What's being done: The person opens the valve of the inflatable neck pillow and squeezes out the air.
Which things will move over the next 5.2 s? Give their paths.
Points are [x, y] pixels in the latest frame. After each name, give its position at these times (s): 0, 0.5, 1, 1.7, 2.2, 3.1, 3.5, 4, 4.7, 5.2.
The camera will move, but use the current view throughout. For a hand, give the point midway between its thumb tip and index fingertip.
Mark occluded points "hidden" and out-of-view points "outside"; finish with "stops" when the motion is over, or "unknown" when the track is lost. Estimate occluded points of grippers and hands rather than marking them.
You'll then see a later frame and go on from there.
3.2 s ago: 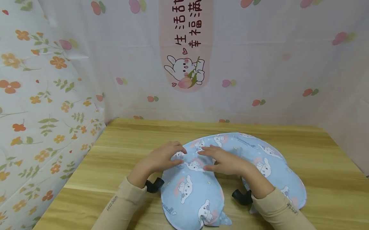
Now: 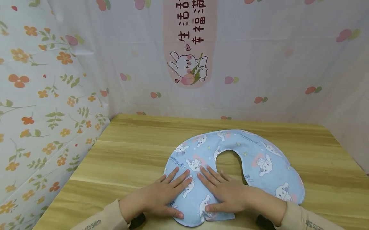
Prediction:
right hand: [203, 191] [200, 193] [200, 195] [201, 196] [203, 168] [193, 148] [193, 151] [194, 151] [198, 148] [207, 145]

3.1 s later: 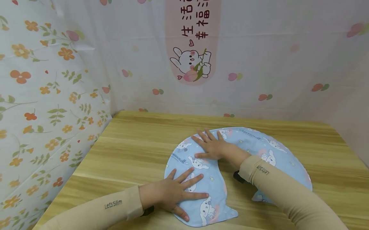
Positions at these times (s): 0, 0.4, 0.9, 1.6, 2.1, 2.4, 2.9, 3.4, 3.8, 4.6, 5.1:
right hand: [195, 146] [196, 148] [197, 149] [200, 146] [210, 143] [212, 142] [213, 140] [237, 134] [265, 146] [264, 158] [259, 162]

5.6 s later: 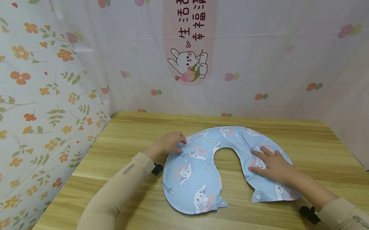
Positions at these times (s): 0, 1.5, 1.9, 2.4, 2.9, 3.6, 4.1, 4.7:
right hand: [252, 161] [261, 147] [253, 134] [244, 142] [239, 146] unknown

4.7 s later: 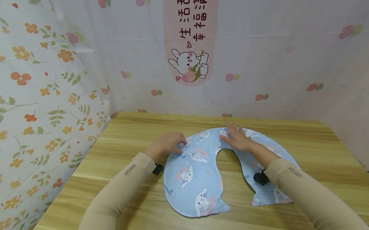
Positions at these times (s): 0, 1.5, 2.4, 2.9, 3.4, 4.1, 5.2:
right hand: [225, 129] [213, 143] [202, 141] [200, 147] [200, 148] [202, 156] unknown

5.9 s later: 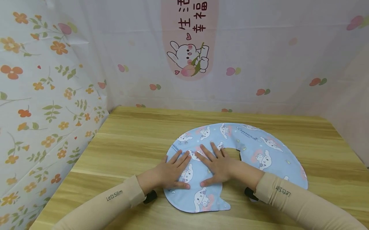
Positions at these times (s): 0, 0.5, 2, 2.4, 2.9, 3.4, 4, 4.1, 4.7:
left hand: [192, 172] [191, 173] [198, 183] [192, 180] [189, 177] [187, 175] [182, 173] [181, 173] [185, 170]

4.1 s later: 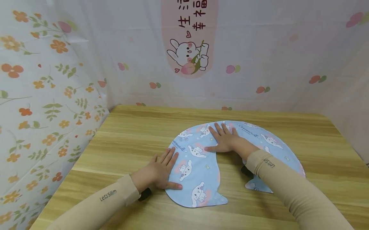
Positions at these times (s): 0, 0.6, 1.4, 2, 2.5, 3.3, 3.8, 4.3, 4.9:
right hand: [209, 137] [216, 129] [263, 142] [266, 153] [260, 157] [252, 154] [251, 154] [251, 156] [246, 137]

